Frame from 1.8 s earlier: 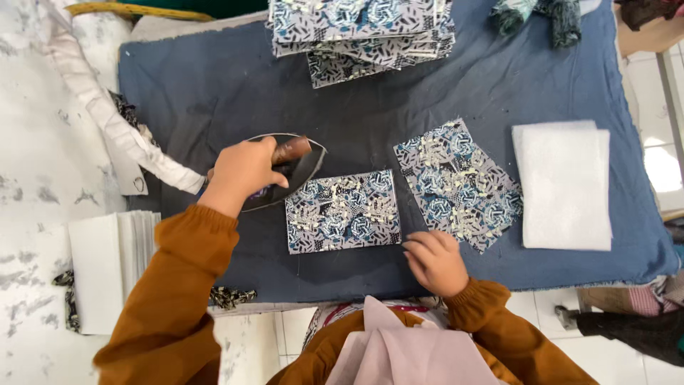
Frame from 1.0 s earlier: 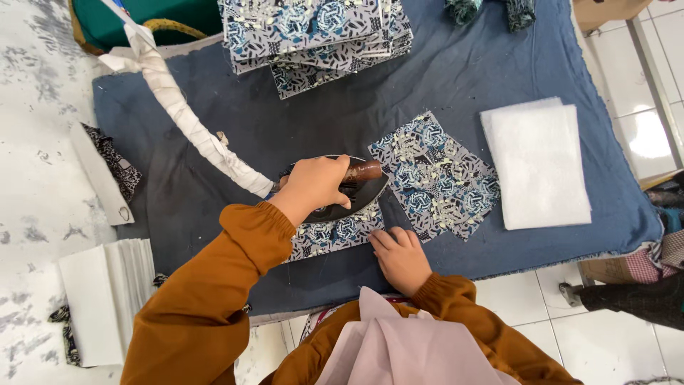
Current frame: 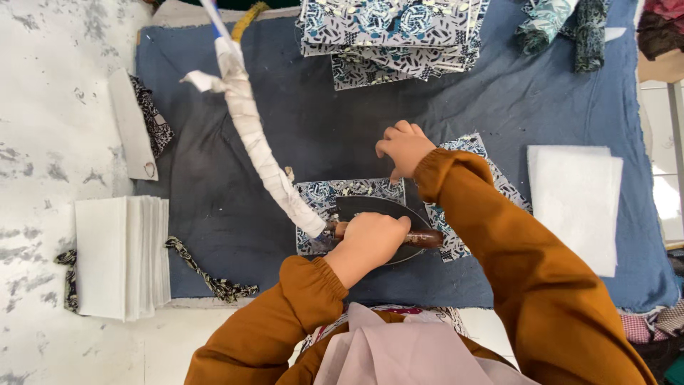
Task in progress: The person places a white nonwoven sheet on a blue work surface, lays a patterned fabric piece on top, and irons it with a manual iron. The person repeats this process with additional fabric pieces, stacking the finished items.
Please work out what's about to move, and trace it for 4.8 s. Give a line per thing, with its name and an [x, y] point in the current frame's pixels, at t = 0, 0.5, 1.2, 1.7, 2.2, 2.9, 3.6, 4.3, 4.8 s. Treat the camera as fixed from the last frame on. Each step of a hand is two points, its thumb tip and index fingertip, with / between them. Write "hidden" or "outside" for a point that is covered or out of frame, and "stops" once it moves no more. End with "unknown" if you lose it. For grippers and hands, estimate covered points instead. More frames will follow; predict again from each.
black iron with wooden handle: [385, 230] [329, 272] [289, 205] [220, 173] [223, 172] [218, 164] [226, 164] [333, 188] [277, 186]
patterned fabric panel with white backing: [348, 214] [348, 214] [348, 214] [343, 215] [347, 205] outside [389, 14] stops
left hand: [393, 237]/[396, 230] [339, 295]/[343, 275] [297, 221]/[292, 194] [241, 177]/[201, 147] [240, 172]/[201, 145] [238, 173]/[195, 140] [227, 157]/[221, 147] [344, 202]/[347, 174] [293, 209]/[284, 170]
right hand: [397, 183]/[382, 157] [392, 181]/[377, 147] [403, 266]/[388, 247] [362, 260]/[359, 248] [352, 238]/[351, 231] [503, 5]/outside [405, 252]/[396, 241] [409, 262]/[399, 245] [427, 229]/[419, 218]

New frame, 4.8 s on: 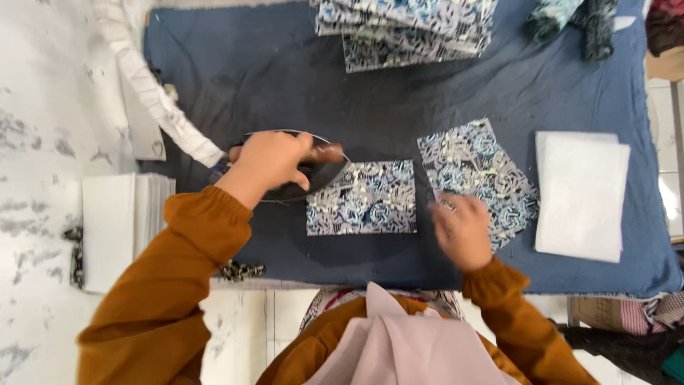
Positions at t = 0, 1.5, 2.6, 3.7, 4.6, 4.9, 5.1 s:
black iron with wooden handle: [291, 165] [382, 186] [407, 213] [252, 175] [249, 168] stops
patterned fabric panel with white backing: [361, 198] [361, 198] [361, 198] [369, 201] outside stops
left hand: [305, 189]/[299, 149] [398, 203]/[392, 163] [416, 231]/[418, 210] [268, 186]/[241, 146] [170, 201]/[138, 173] [135, 226]/[125, 220] [138, 223]/[121, 198]
right hand: [438, 217]/[431, 205] [449, 251]/[450, 235] [470, 169]/[442, 163] [373, 171]/[377, 164] [448, 156]/[449, 140] [484, 239]/[488, 227] [471, 248]/[475, 232]

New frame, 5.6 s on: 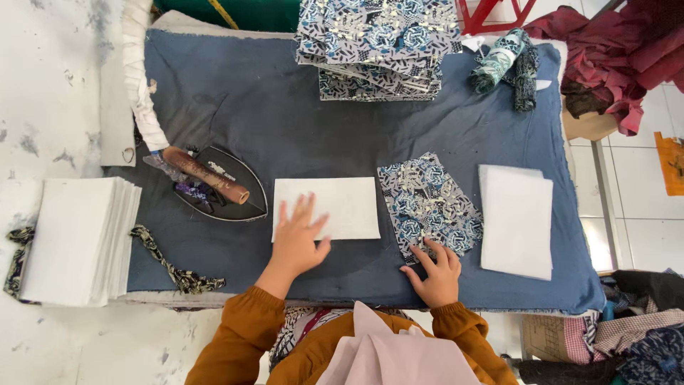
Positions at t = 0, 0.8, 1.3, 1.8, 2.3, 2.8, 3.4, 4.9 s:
black iron with wooden handle: [217, 184] [199, 174] [199, 174] [200, 176] [206, 182] stops
thin translucent adhesive sheet: hidden [516, 213] [510, 216] [506, 217] [507, 216] [665, 291] [378, 254] [335, 207]
left hand: [326, 237]/[324, 212] [205, 195]/[184, 165] [204, 192]/[195, 172] [204, 192]/[192, 173] [487, 246]/[499, 227] [509, 238]/[532, 202] [339, 254]/[335, 251] [297, 215]/[276, 200]
right hand: [404, 269]/[412, 248] [481, 215]/[496, 210] [494, 215]/[505, 214] [516, 214]/[522, 212] [517, 223]/[527, 212] [627, 306]/[634, 291] [415, 261]/[412, 234] [376, 213]/[395, 191]

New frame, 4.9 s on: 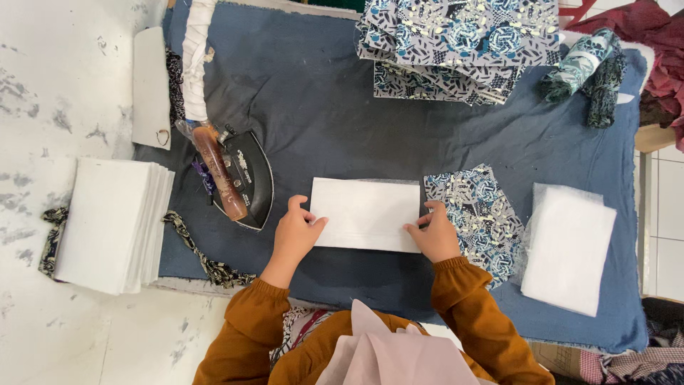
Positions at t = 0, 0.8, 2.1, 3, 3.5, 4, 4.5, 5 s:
white nonwoven sheet: [366, 213] [367, 219] [368, 221] [373, 227] stops
blue and grey patterned fabric piece: [468, 222] [468, 222] [468, 222] [468, 222] [461, 226] [458, 224] [473, 237] [470, 234]
left hand: [324, 219]/[304, 199] [322, 225]/[318, 211] [321, 228]/[314, 210] [328, 243]/[328, 234] [351, 254]/[353, 247] [362, 263]/[365, 255] [409, 277]/[414, 270] [412, 285]/[417, 279]
right hand: [406, 226]/[429, 204] [411, 235]/[413, 226] [408, 243]/[413, 226] [442, 235]/[456, 224] [464, 222]/[470, 223] [483, 213]/[493, 212] [503, 234]/[512, 238] [480, 227]/[500, 225]

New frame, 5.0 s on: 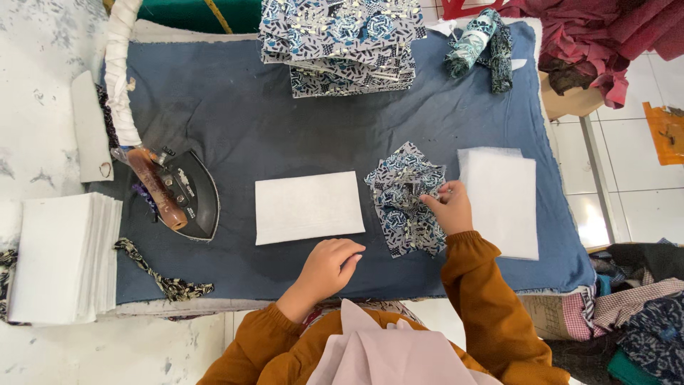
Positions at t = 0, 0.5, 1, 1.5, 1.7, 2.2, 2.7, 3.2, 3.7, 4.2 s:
blue and grey patterned fabric piece: [410, 203] [404, 219] [380, 281] [338, 270] [324, 233] [315, 202] [316, 202] [317, 205] [314, 205] [308, 205]
left hand: [358, 258]/[361, 251] [384, 230]/[402, 200] [366, 264]/[368, 261] [273, 261]/[273, 253] [262, 208]/[260, 205] [276, 201]/[260, 192] [272, 210]/[265, 203] [271, 222]/[264, 211] [264, 222]/[255, 209] [89, 273]/[55, 270]
right hand: [424, 197]/[441, 192] [422, 228]/[401, 207] [387, 282]/[379, 265] [394, 261]/[391, 251] [378, 212]/[373, 207] [353, 198]/[365, 202] [359, 205]/[368, 204] [360, 217]/[372, 202] [357, 213]/[368, 190] [333, 219]/[339, 183]

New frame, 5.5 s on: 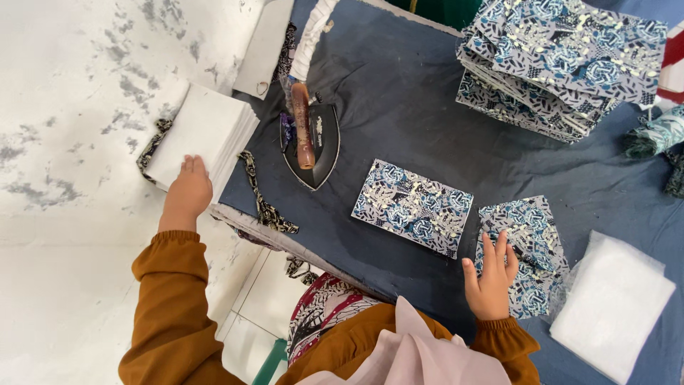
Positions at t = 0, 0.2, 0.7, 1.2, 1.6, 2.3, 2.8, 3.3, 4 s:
white nonwoven sheet: [192, 139] [195, 141] [220, 142] [429, 206] [425, 203] [426, 209] [435, 204] stops
thin translucent adhesive sheet: hidden hidden hidden hidden hidden [625, 310] [625, 310] [607, 302] [606, 302]
left hand: [205, 174]/[197, 157] [200, 178]/[199, 158] [230, 171]/[235, 149] [373, 195]/[368, 162] [382, 199]/[370, 171] [382, 208]/[375, 182] [376, 212]/[371, 193] [392, 221]/[391, 206] [558, 295]/[581, 286]
right hand: [466, 261]/[485, 239] [467, 263]/[484, 240] [473, 255]/[469, 243] [472, 227]/[463, 213] [462, 224]/[482, 217] [458, 233]/[478, 230] [570, 281]/[609, 291] [587, 269]/[593, 274] [579, 304]/[581, 303]

